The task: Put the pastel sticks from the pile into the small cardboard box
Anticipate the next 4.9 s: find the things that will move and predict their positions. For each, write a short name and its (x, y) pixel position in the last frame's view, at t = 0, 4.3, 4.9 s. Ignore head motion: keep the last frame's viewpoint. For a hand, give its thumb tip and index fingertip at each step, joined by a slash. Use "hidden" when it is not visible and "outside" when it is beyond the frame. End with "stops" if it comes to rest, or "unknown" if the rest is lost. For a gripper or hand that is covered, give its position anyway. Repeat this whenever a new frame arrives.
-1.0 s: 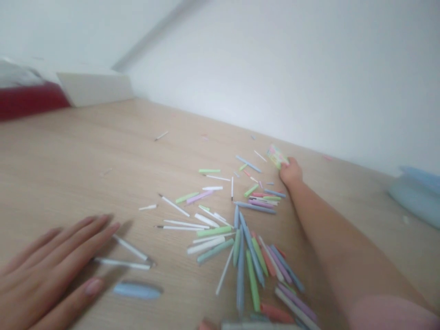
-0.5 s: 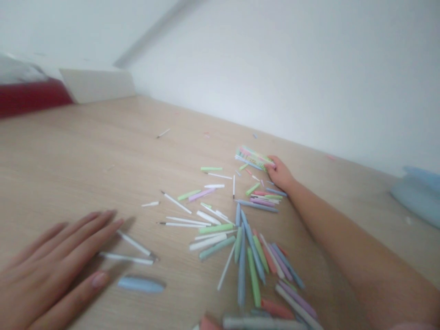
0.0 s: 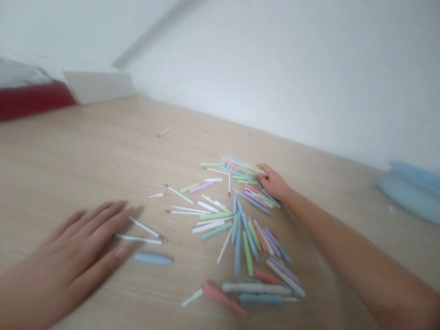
green and pink cardboard box: (241, 168) hidden outside
light blue pen: hidden (280, 211) outside
right hand: (256, 174)/(253, 168) (271, 210)/(267, 214) outside

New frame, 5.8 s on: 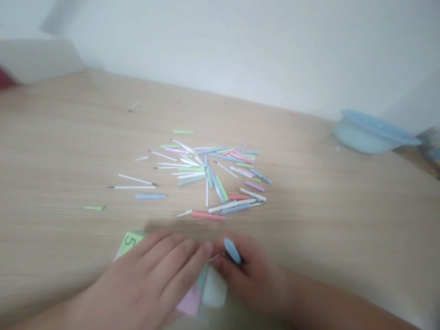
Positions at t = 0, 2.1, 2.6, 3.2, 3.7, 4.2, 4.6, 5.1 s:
green and pink cardboard box: (164, 273) hidden hidden (147, 252) (147, 247) (147, 249) (146, 246) (148, 250)
light blue pen: (233, 252) hidden hidden (248, 241) (250, 247) (240, 239) (239, 239) (209, 255)

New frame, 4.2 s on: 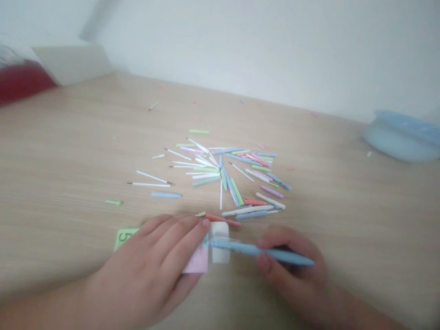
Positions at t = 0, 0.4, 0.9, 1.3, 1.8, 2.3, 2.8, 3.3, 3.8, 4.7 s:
light blue pen: (260, 251) (258, 251) (224, 265) (217, 251) (216, 262) hidden hidden hidden hidden hidden
left hand: (196, 256)/(209, 226) (195, 254)/(206, 222) (200, 258)/(212, 226) (198, 260)/(211, 227) (198, 261)/(212, 228) (199, 263)/(215, 233) (198, 268)/(214, 234) (198, 268)/(216, 236) (197, 265)/(214, 236) (204, 261)/(217, 236)
right hand: (256, 256)/(261, 253) (262, 250)/(263, 248) (245, 277)/(249, 250) (241, 258)/(238, 258) (244, 277)/(240, 272) (224, 288)/(203, 275) (223, 286)/(209, 271) (226, 281)/(215, 279) (221, 299)/(204, 260) (228, 288)/(202, 268)

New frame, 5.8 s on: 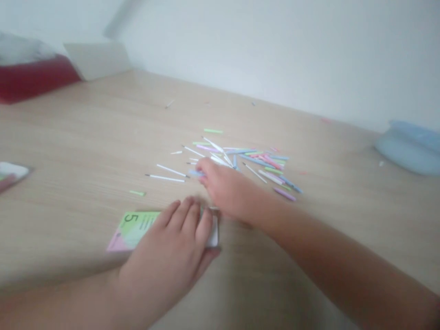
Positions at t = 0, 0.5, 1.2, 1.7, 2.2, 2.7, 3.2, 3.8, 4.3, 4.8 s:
green and pink cardboard box: (158, 231) (181, 240) (172, 225) (162, 217) (161, 215) (161, 210) stops
short light blue pen barrel: (197, 173) (292, 251) (306, 250) (294, 223) (292, 232) (272, 265) (314, 272) (276, 326) outside outside
blue pen grip with white refill: (269, 214) (269, 214) (269, 214) (269, 214) (267, 221) (252, 248) (248, 254) (241, 244) (243, 244) (245, 247)
coral red pen barrel: (239, 217) (239, 217) (239, 217) (239, 217) (239, 220) (229, 228) (227, 236) stops
left hand: (214, 242)/(210, 213) (218, 278)/(234, 233) (216, 252)/(224, 216) (210, 231)/(224, 209) (214, 237)/(227, 216) (232, 264)/(240, 245) (214, 253)/(230, 239) (215, 247)/(219, 235) (219, 245)/(221, 234) (217, 248)/(222, 243)
right hand: (200, 181)/(196, 173) (287, 257)/(283, 260) (291, 248)/(300, 260) (289, 219)/(281, 212) (291, 230)/(279, 227) (271, 262)/(261, 260) (310, 297)/(296, 268) outside outside outside

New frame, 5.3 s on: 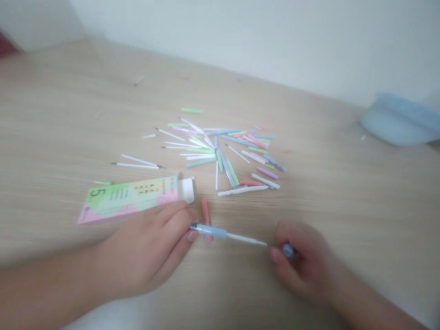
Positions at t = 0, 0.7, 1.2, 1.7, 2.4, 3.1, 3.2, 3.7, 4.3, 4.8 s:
short light blue pen barrel: (289, 250) (281, 257) (284, 248) (280, 243) (262, 211) (262, 194) stops
blue pen grip with white refill: (222, 234) (225, 236) (225, 234) (223, 234) (220, 226) (216, 219) stops
left hand: (190, 232)/(193, 235) (192, 232)/(198, 234) (192, 231)/(202, 232) (193, 230)/(205, 229) (194, 229)/(207, 219) (193, 231)/(207, 218) (194, 231)/(206, 219) (195, 230)/(206, 218) stops
right hand: (272, 249)/(287, 258) (264, 251)/(276, 260) (267, 245)/(275, 256) (263, 245)/(270, 253) (262, 219)/(257, 200) (230, 169)/(234, 169) (233, 165)/(236, 166) (232, 148)/(235, 149) (233, 144)/(228, 143) (237, 148)/(230, 146)

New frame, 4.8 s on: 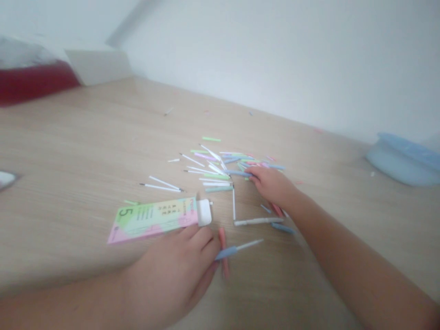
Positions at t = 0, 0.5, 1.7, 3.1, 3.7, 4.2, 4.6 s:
light blue pen: (240, 173) (250, 165) (294, 193) (273, 220) (265, 220) (265, 230) (266, 234)
left hand: (212, 262)/(224, 247) (212, 264)/(223, 251) (212, 265)/(224, 251) (214, 263)/(223, 249) (218, 265)/(226, 246) (220, 268)/(224, 257) (218, 265)/(224, 255)
right hand: (252, 177)/(244, 174) (258, 171)/(255, 171) (320, 175)/(297, 197) (310, 207)/(279, 233) (283, 192)/(275, 219) (283, 196)/(274, 240) (281, 201)/(277, 248)

